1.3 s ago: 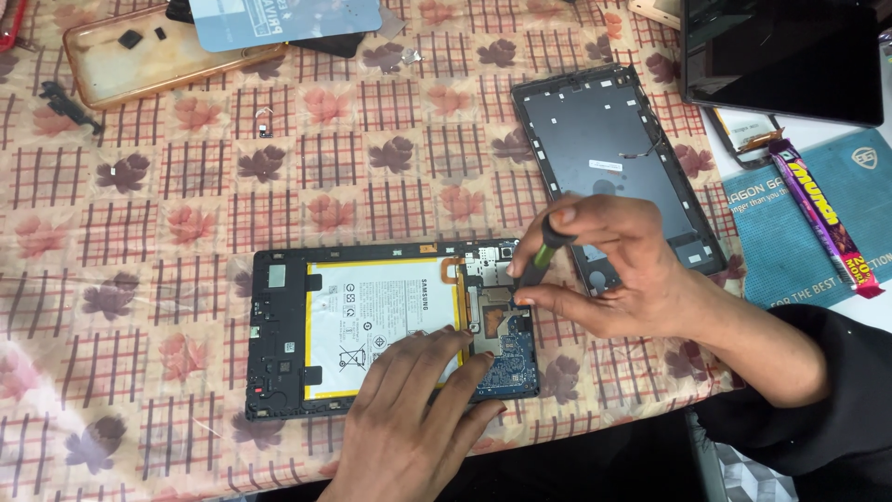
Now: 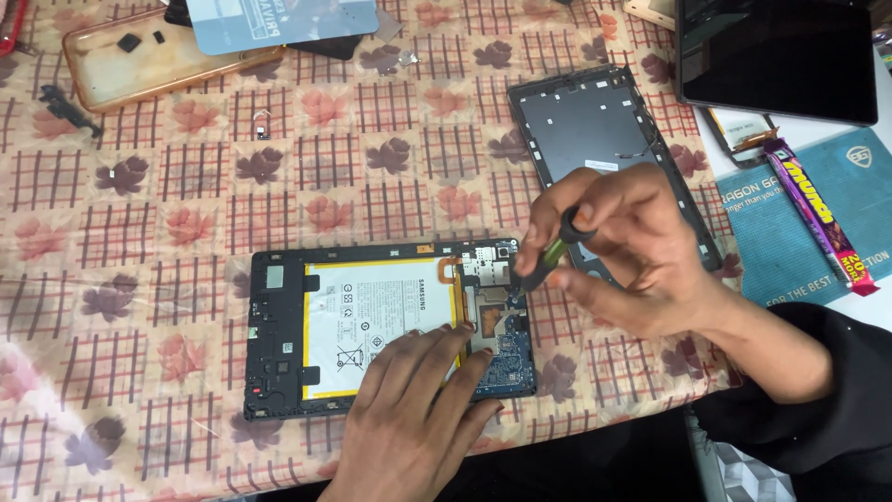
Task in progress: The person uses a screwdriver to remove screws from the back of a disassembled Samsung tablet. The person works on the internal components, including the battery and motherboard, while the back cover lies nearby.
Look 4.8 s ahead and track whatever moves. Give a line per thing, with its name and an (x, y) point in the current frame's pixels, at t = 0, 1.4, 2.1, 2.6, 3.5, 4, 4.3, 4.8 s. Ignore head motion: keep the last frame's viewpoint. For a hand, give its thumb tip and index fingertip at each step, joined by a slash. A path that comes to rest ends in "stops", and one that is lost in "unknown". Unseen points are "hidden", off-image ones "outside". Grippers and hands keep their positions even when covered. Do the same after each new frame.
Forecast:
black and green screwdriver: (552, 254) (637, 83) (560, 169) (545, 186) (565, 179) (564, 182) (570, 176) (607, 111)
right hand: (556, 280)/(579, 219) (604, 129)/(603, 115) (539, 214)/(588, 112) (526, 224)/(592, 163) (557, 208)/(611, 137) (558, 214)/(591, 145) (569, 204)/(614, 130) (590, 132)/(662, 51)

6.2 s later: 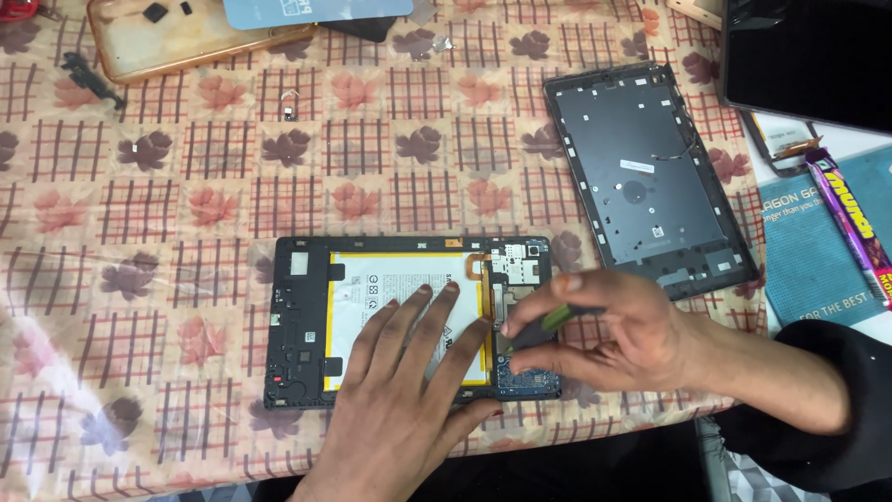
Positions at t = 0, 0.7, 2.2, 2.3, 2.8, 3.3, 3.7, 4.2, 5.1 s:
black and green screwdriver: (549, 323) (511, 352) (533, 349) (549, 339) (558, 344) (519, 354) (528, 393) (646, 133) (557, 258)
left hand: (498, 414)/(473, 324) (492, 411)/(478, 339) (498, 409)/(476, 330) (496, 398)/(481, 337) (493, 386)/(488, 354) (498, 410)/(485, 387) (518, 452)/(493, 429) (513, 421)/(495, 361) (492, 414)/(488, 390)
right hand: (525, 371)/(550, 288) (525, 364)/(507, 363) (552, 386)/(575, 337) (549, 362)/(570, 328) (567, 359)/(595, 322) (518, 422)/(496, 405) (530, 441)/(524, 420) (653, 187)/(638, 175) (543, 296)/(595, 211)

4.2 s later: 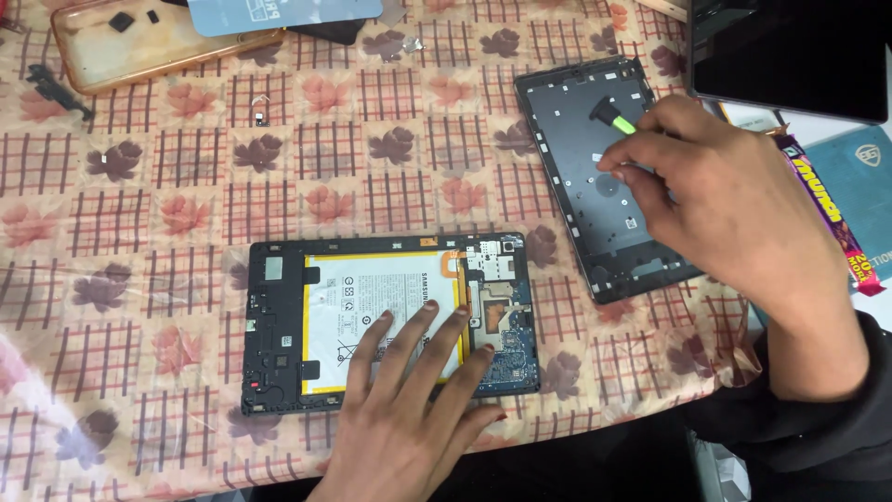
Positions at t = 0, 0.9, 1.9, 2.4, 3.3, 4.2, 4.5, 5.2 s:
black and green screwdriver: (623, 125) (536, 255) (546, 240) (553, 269) (536, 263) (547, 251) (543, 258) (542, 263)
opened Samsung tablet with exposed battery: (389, 322) (394, 321) (401, 337) stops
left hand: (500, 418)/(480, 359) (478, 412)/(474, 388) (489, 455)/(471, 420) (489, 457)/(470, 419) (487, 453)/(469, 417) (491, 453)/(474, 408) stops
right hand: (632, 180)/(616, 168) (524, 293)/(570, 206) (525, 280)/(585, 197) (523, 318)/(588, 233) (533, 298)/(562, 231) (548, 271)/(577, 217) (547, 296)/(565, 227) (546, 298)/(568, 230)

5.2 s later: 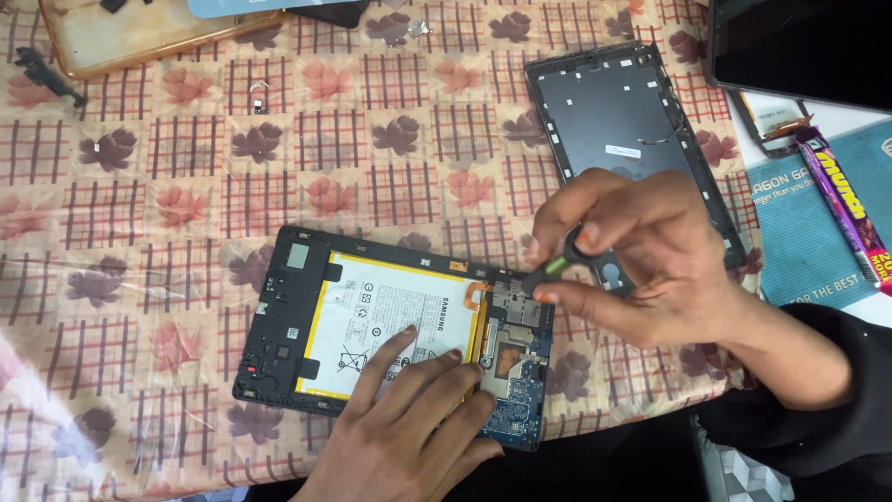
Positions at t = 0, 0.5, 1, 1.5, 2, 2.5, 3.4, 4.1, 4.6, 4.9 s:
black and green screwdriver: (555, 266) (548, 249) (645, 85) (629, 84) (652, 73) (653, 73) (548, 207) (544, 256) (537, 254) (541, 247)
right hand: (557, 302)/(585, 234) (565, 277)/(586, 211) (627, 119)/(752, 5) (602, 131)/(601, 114) (615, 114)/(622, 96) (613, 113)/(629, 103) (523, 254)/(599, 143) (539, 299)/(576, 222) (541, 279)/(579, 220) (544, 274)/(581, 217)

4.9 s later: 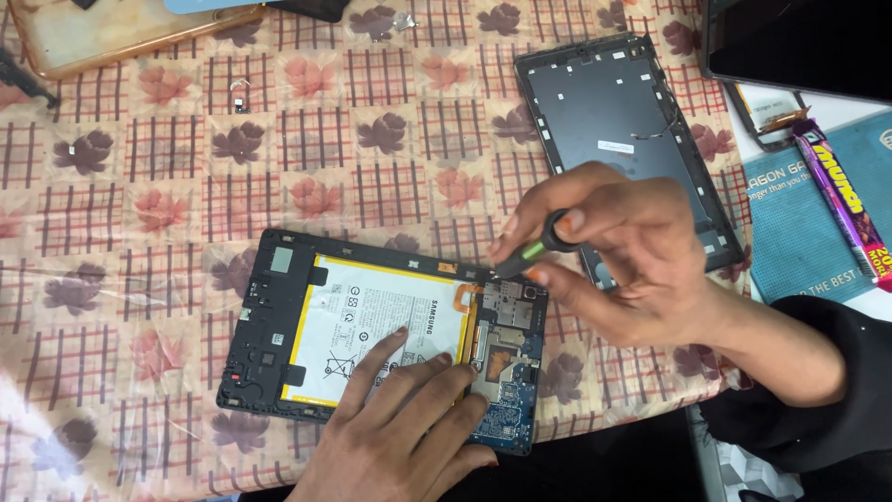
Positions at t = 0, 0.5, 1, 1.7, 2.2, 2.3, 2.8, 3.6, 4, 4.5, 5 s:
black and green screwdriver: (532, 251) (545, 247) (542, 245) (541, 228) (549, 226) (576, 202) (617, 99) (655, 63) (642, 97) (543, 207) (551, 218)
right hand: (537, 278)/(573, 221) (544, 268)/(582, 218) (535, 280)/(572, 217) (538, 261)/(585, 184) (543, 257)/(591, 182) (564, 224)/(629, 150) (597, 122)/(646, 48) (611, 95)/(619, 70) (593, 145)/(582, 133) (546, 245)/(577, 117) (546, 255)/(580, 158)

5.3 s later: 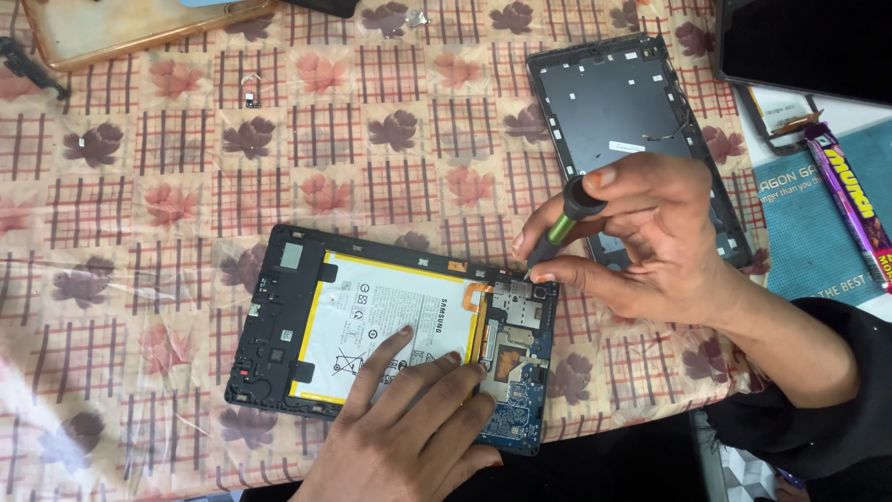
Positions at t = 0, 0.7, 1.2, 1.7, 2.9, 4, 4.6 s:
black and green screwdriver: (559, 230) (567, 251) (579, 242) (568, 241) (609, 176) (587, 143) (650, 110)
right hand: (555, 264)/(591, 180) (565, 279)/(571, 237) (578, 273)/(620, 205) (576, 269)/(605, 208) (601, 196)/(666, 104) (587, 168)/(596, 115) (610, 133)/(664, 85)

